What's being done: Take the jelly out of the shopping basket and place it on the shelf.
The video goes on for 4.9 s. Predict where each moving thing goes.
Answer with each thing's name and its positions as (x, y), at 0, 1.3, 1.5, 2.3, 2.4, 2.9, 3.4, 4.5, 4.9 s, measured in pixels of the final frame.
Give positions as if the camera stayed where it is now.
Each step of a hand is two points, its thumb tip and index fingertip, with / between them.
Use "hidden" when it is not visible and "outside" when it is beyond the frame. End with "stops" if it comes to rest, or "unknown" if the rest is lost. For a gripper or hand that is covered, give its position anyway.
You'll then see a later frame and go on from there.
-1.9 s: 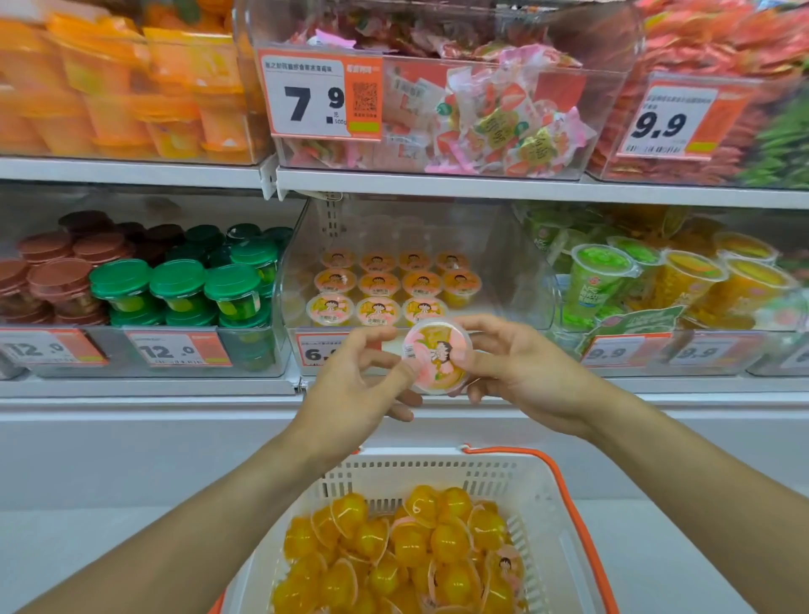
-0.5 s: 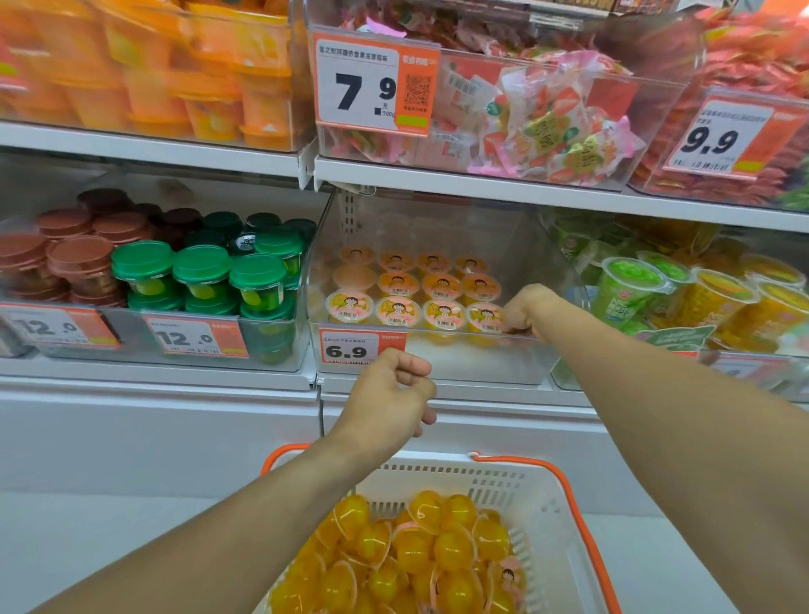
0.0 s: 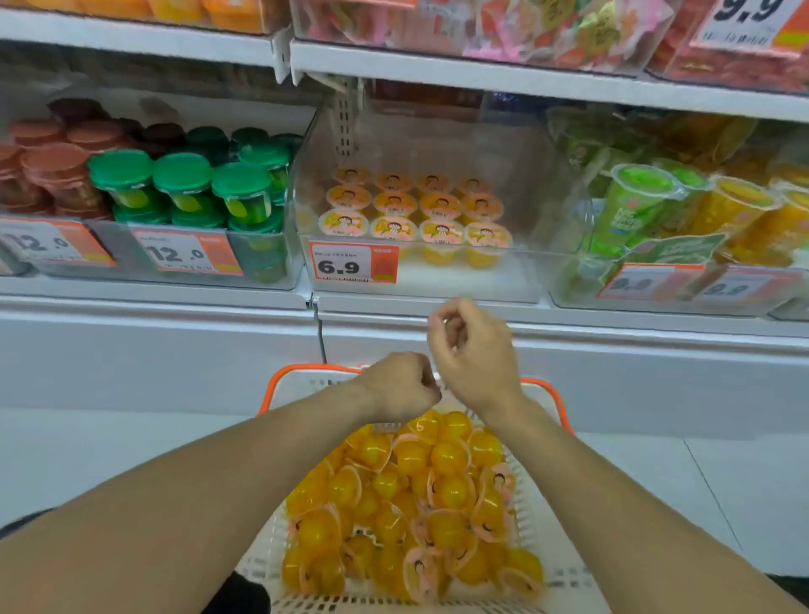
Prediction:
yellow jelly cup with cartoon lid: hidden (413, 481) (426, 374) (431, 334) (424, 311) (409, 344) (347, 197) hidden hidden
yellow jelly cup with cartoon lid: hidden (361, 462) (340, 386) (354, 375) (352, 362) (341, 386) (339, 362) (391, 316) (430, 284)
left hand: (430, 390)/(426, 397) (359, 449)/(358, 450) (373, 346)/(385, 374) (423, 313)/(425, 345) (417, 289)/(423, 331) (425, 351)/(409, 354) (359, 300)/(351, 322) (387, 239)/(385, 266) (411, 284)/(394, 281)
right hand: (436, 318)/(436, 324) (428, 489)/(417, 464) (443, 382)/(425, 358) (450, 325)/(447, 304) (445, 314)/(451, 304) (416, 307)/(416, 305) (362, 170)/(361, 178) (384, 290)/(361, 325) (437, 255)/(436, 226)

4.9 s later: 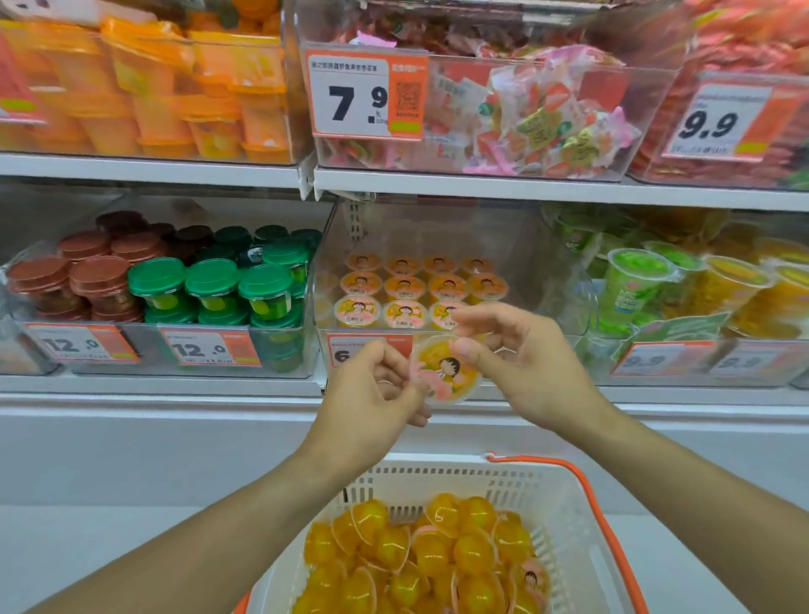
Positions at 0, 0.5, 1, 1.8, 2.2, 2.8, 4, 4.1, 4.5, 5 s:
yellow jelly cup with cartoon lid: (444, 367) (417, 290) (412, 352) stops
yellow jelly cup with cartoon lid: hidden hidden hidden (470, 552) (470, 552) (460, 544) (449, 360) (452, 361) (473, 345) (477, 328)
yellow jelly cup with cartoon lid: hidden hidden hidden hidden hidden (375, 584) (417, 426) (424, 428) (446, 413) (431, 400)
left hand: (427, 376)/(411, 374) (413, 387)/(417, 387) (418, 415)/(425, 419) outside/(339, 564) outside/(321, 592) (407, 546)/(414, 596) (434, 364)/(421, 374) (440, 369)/(425, 382) (455, 355)/(441, 373) (438, 373)/(442, 372)
right hand: (452, 348)/(448, 320) (439, 282)/(436, 275) (433, 314)/(424, 328) (480, 560)/(467, 533) (474, 570)/(465, 514) (455, 558)/(463, 522) (470, 324)/(450, 365) (479, 308)/(453, 352) (474, 326)/(485, 321) (479, 316)/(493, 314)

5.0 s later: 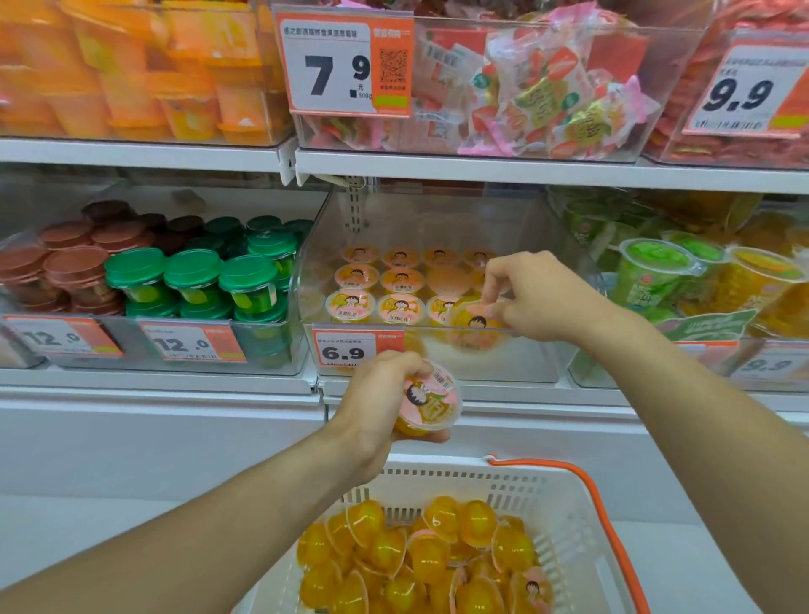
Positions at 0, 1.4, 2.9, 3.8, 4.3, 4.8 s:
yellow jelly cup with cartoon lid: (475, 324) hidden (453, 350) stops
yellow jelly cup with cartoon lid: (427, 400) (448, 348) (504, 354) stops
yellow jelly cup with cartoon lid: hidden hidden hidden (491, 577) (481, 427) (472, 371)
yellow jelly cup with cartoon lid: hidden hidden hidden (355, 583) (410, 478) (422, 440)
left hand: (429, 373)/(434, 372) (421, 308)/(444, 335) outside/(349, 573) (361, 568)/(375, 570) (463, 402)/(481, 446) (461, 362)/(447, 394)
right hand: (477, 312)/(492, 309) (455, 329)/(460, 317) (478, 602)/(486, 611) (492, 568)/(489, 560) (482, 399)/(481, 421) (490, 359)/(502, 363)

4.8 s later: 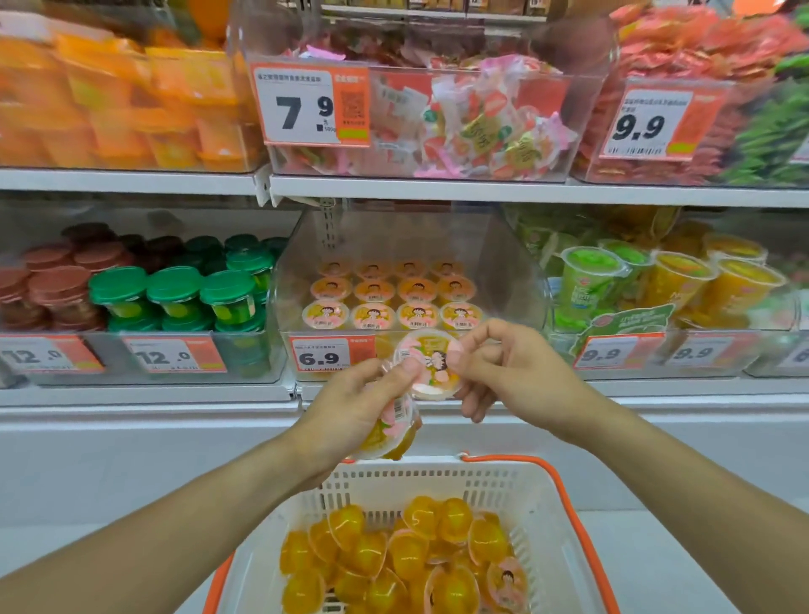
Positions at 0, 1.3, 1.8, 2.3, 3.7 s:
yellow jelly cup with cartoon lid: (430, 363) hidden (450, 274) (450, 274) hidden
yellow jelly cup with cartoon lid: (389, 428) (407, 379) (419, 363) (434, 383) (462, 286)
left hand: (420, 356)/(412, 388) (389, 353)/(400, 364) (415, 359)/(408, 337) (429, 346)/(449, 359) (400, 366)/(406, 343)
right hand: (447, 354)/(458, 357) (478, 263)/(478, 256) (440, 342)/(445, 337) (440, 371)/(454, 357) (463, 274)/(468, 260)

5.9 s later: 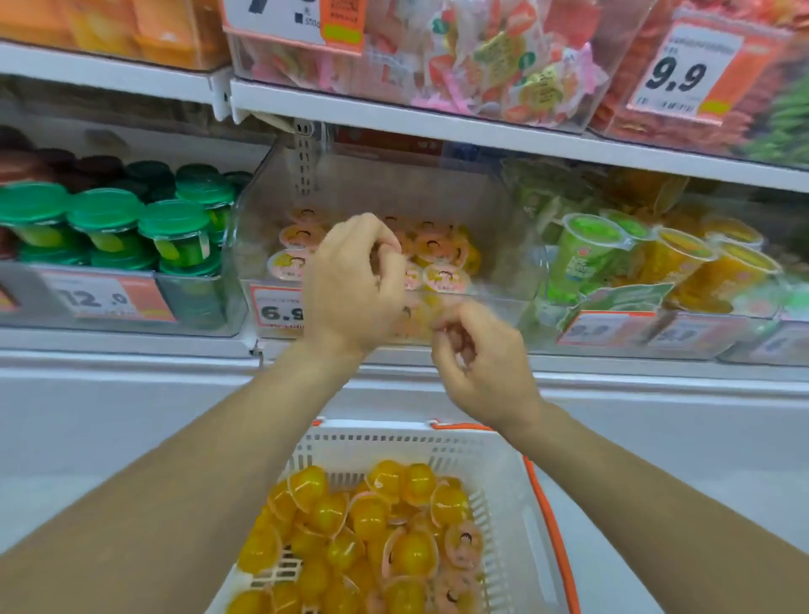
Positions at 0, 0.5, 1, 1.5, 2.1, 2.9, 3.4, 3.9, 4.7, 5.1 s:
yellow jelly cup with cartoon lid: hidden hidden outside outside (425, 506) (416, 345) (473, 250) (460, 260) (460, 266) (471, 276)
yellow jelly cup with cartoon lid: hidden hidden hidden outside (349, 484) (359, 399) (392, 372) (416, 377) (423, 380) (424, 366)

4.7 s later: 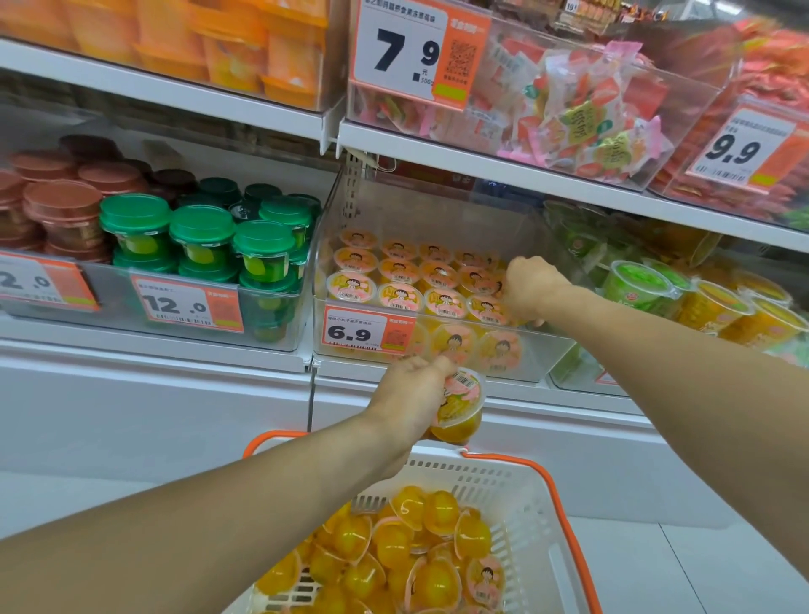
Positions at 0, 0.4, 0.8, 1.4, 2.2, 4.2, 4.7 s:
yellow jelly cup with cartoon lid: (456, 405) (458, 392) (479, 375) (515, 333) (530, 336) stops
yellow jelly cup with cartoon lid: hidden hidden hidden hidden hidden outside (475, 484)
left hand: (453, 362)/(457, 374) (447, 374)/(455, 370) (491, 359)/(478, 348) (533, 332)/(536, 323) (523, 343)/(504, 316) outside unknown
right hand: (519, 293)/(519, 297) (532, 286)/(533, 289) (515, 391)/(517, 379) (564, 353)/(574, 352) (545, 276)/(545, 272) outside (493, 487)/(496, 480)

